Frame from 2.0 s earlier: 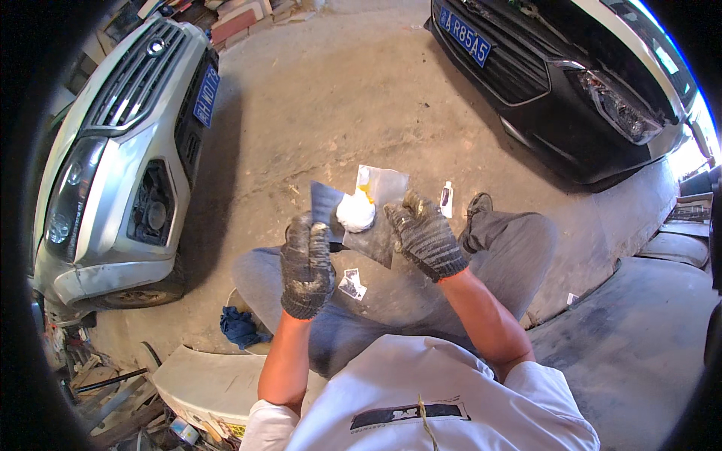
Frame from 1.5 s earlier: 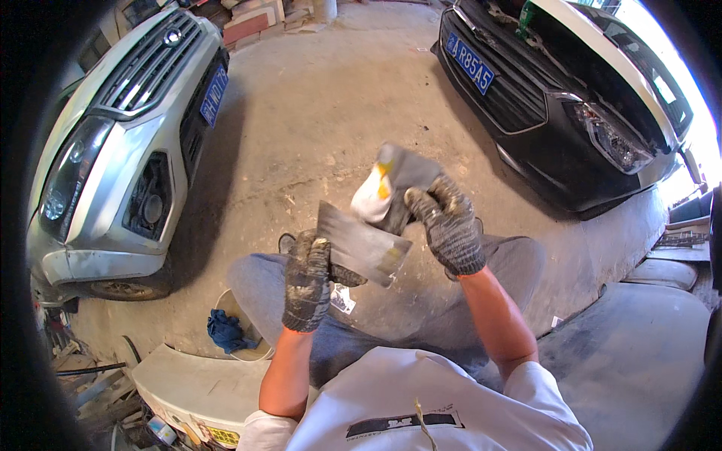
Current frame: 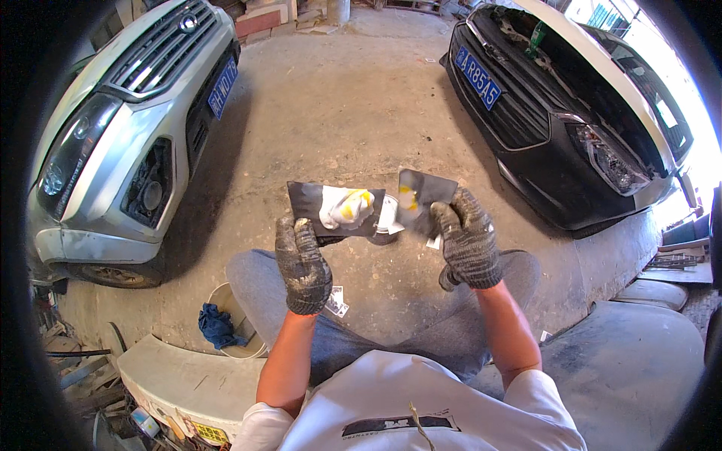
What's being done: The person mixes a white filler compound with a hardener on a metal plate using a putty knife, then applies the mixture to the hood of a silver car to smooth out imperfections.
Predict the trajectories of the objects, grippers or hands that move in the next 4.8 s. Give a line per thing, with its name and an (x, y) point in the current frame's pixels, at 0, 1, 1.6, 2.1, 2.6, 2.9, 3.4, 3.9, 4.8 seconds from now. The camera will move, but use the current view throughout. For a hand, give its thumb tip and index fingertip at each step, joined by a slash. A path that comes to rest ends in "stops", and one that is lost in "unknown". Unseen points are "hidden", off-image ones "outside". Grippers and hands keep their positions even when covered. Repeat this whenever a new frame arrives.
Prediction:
narrow rectangular metal mixing plate: (335, 210) (357, 237) (352, 203) (369, 218) (340, 206) (347, 213) (365, 234) (358, 206) (345, 196)
wide metal putty knife: (426, 203) (389, 209) (383, 213) (394, 199) (435, 194) (389, 229) (422, 173) (396, 199) (440, 189)
left hand: (305, 230)/(308, 221) (323, 234)/(327, 224) (333, 221)/(332, 214) (334, 217)/(343, 213) (314, 232)/(311, 208) (331, 244)/(333, 220) (329, 229)/(338, 224) (329, 225)/(324, 204) (316, 229)/(314, 202)
right hand: (431, 211)/(426, 199) (403, 220)/(398, 214) (412, 238)/(394, 214) (423, 226)/(406, 196) (441, 204)/(435, 189) (401, 219)/(401, 217) (427, 179)/(424, 165) (417, 227)/(404, 196) (448, 197)/(441, 190)

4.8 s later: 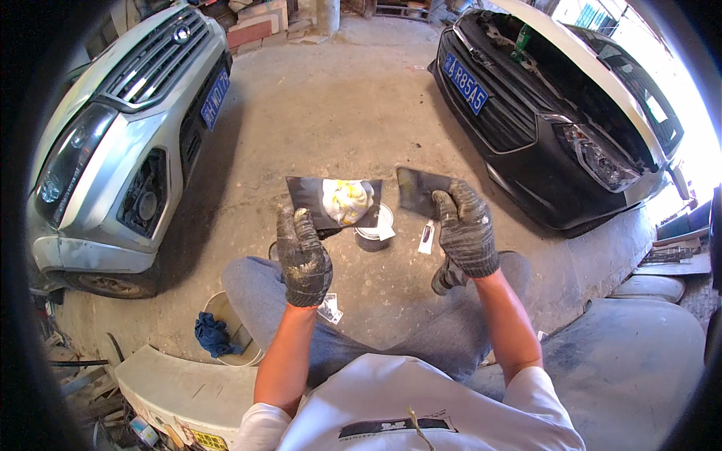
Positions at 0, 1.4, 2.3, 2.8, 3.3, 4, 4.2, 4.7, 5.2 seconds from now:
narrow rectangular metal mixing plate: (334, 203) (342, 208) (328, 206) (347, 224) (345, 233) (353, 214) (350, 212) (341, 216) (340, 213)
wide metal putty knife: (425, 193) (367, 225) (417, 195) (379, 217) (392, 224) (380, 209) (374, 225) (418, 198) (377, 228)
left hand: (307, 236)/(303, 209) (322, 221)/(316, 210) (301, 232)/(296, 212) (343, 246)/(344, 234) (313, 231)/(313, 221) (332, 222)/(331, 214) (328, 224)/(327, 209) (305, 232)/(305, 214) (337, 241)/(334, 233)
right hand: (433, 201)/(426, 194) (397, 243)/(375, 219) (423, 203)/(417, 191) (393, 207)/(391, 205) (402, 231)/(393, 209) (403, 238)/(383, 212) (403, 242)/(381, 218) (429, 209)/(419, 196) (389, 214)/(385, 216)

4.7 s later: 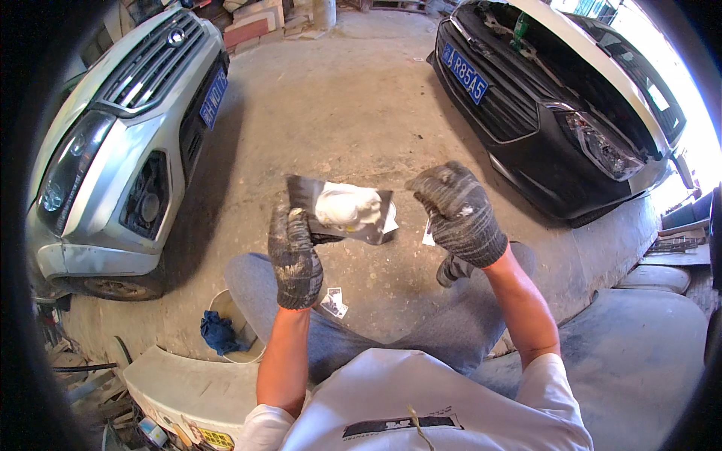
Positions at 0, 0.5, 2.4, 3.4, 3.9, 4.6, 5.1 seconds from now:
narrow rectangular metal mixing plate: (340, 210) (339, 206) (325, 200) (355, 227) (346, 202) (362, 217) (327, 203)
wide metal putty knife: (417, 189) (377, 220) (418, 180) (381, 198) (374, 211) (381, 193) (389, 212)
left hand: (304, 227)/(304, 209) (337, 235)/(334, 227) (295, 215)/(299, 209) (315, 222)/(325, 219) (326, 224)/(319, 203) (325, 214)/(333, 206) (305, 232)/(295, 207)
right hand: (428, 200)/(417, 187) (389, 206)/(385, 208) (433, 185)/(426, 175) (398, 214)/(388, 206) (401, 241)/(372, 214) (409, 210)/(394, 192) (404, 205)/(398, 201)

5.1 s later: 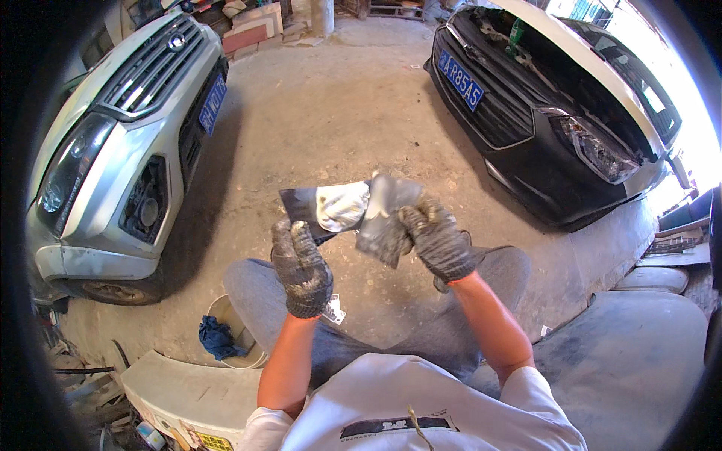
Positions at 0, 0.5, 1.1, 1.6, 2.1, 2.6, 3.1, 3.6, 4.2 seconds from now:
narrow rectangular metal mixing plate: (326, 210) (349, 236) (332, 212) (343, 211) (333, 211) (336, 212) (350, 234) (332, 204) (346, 215)
wide metal putty knife: (387, 219) (386, 194) (379, 184) (380, 213) (404, 188) (367, 226) (372, 193) (356, 220) (379, 197)
left hand: (304, 238)/(295, 213) (335, 245)/(332, 236) (302, 223)/(297, 211) (319, 219)/(317, 212) (296, 219)/(299, 210) (334, 238)/(332, 227) (309, 229)/(318, 225) (310, 222)/(301, 206) (314, 227)/(311, 210)
right hand: (401, 211)/(396, 208) (400, 184)/(395, 181) (404, 220)/(384, 189) (396, 237)/(368, 214) (420, 200)/(406, 187) (377, 215)/(374, 216) (387, 202)/(382, 198) (389, 241)/(362, 218) (403, 213)/(387, 195)

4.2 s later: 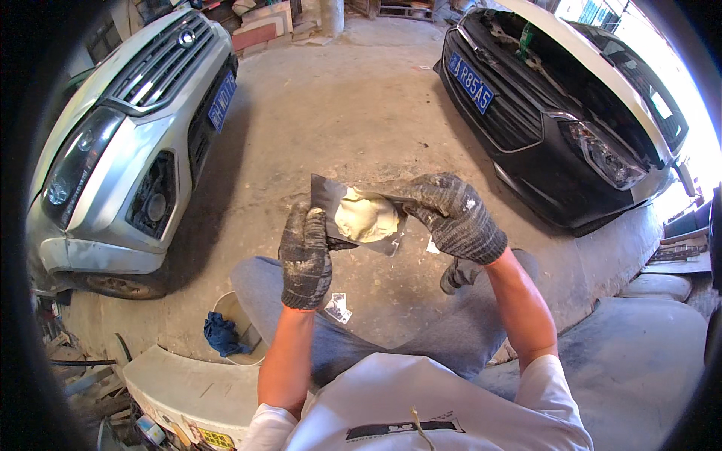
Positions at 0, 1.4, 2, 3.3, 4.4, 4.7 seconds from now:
narrow rectangular metal mixing plate: (357, 214) (345, 216) (354, 208) (355, 236) (346, 201) (360, 217)
wide metal putty knife: (390, 197) (393, 195) (375, 203) (402, 171) (362, 211) (379, 197)
left hand: (325, 226)/(322, 208) (312, 220)/(316, 214) (329, 227)/(324, 205) (317, 233)/(323, 229) (326, 226)/(318, 202) (323, 218)/(330, 214)
right hand: (414, 213)/(399, 195) (408, 219)/(387, 188) (399, 232)/(389, 197) (412, 178)/(410, 165) (395, 240)/(370, 217) (411, 214)/(391, 192)

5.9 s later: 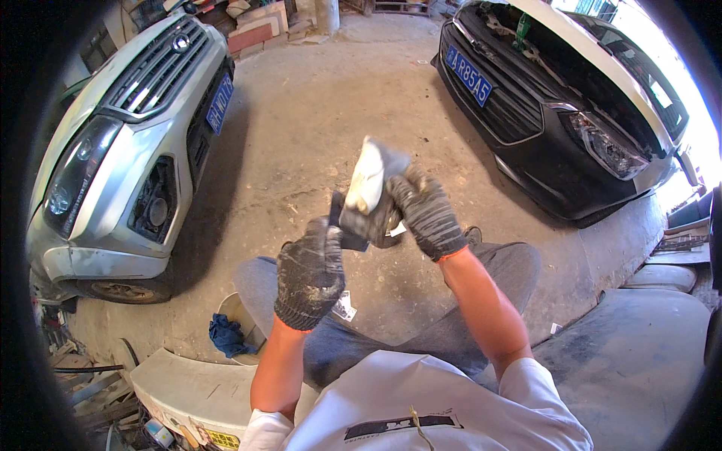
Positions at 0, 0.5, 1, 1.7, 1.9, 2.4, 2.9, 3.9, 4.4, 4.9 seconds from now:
narrow rectangular metal mixing plate: (344, 223) (338, 226) (334, 202) (319, 205) (314, 205) (336, 220) (337, 232) (343, 215) (319, 207) (335, 221)
wide metal putty knife: (376, 192) (378, 213) (361, 199) (401, 180) (384, 214) (371, 207) (377, 214) (377, 194) (374, 224) (370, 201)
left hand: (326, 237)/(326, 231) (296, 231)/(294, 215) (310, 225)/(300, 206) (281, 219)/(279, 209) (283, 222)/(277, 214) (335, 252)/(331, 240) (296, 228)/(302, 225) (300, 224)/(300, 212) (300, 239)/(289, 221) (328, 247)/(325, 238)
right hand: (390, 183)/(385, 177) (391, 232)/(385, 216) (386, 229)/(371, 198) (410, 201)/(412, 176) (402, 207)/(398, 205) (384, 194)/(379, 193) (391, 223)/(385, 210) (405, 223)/(387, 192) (387, 220)/(384, 219) (386, 191)/(383, 191)

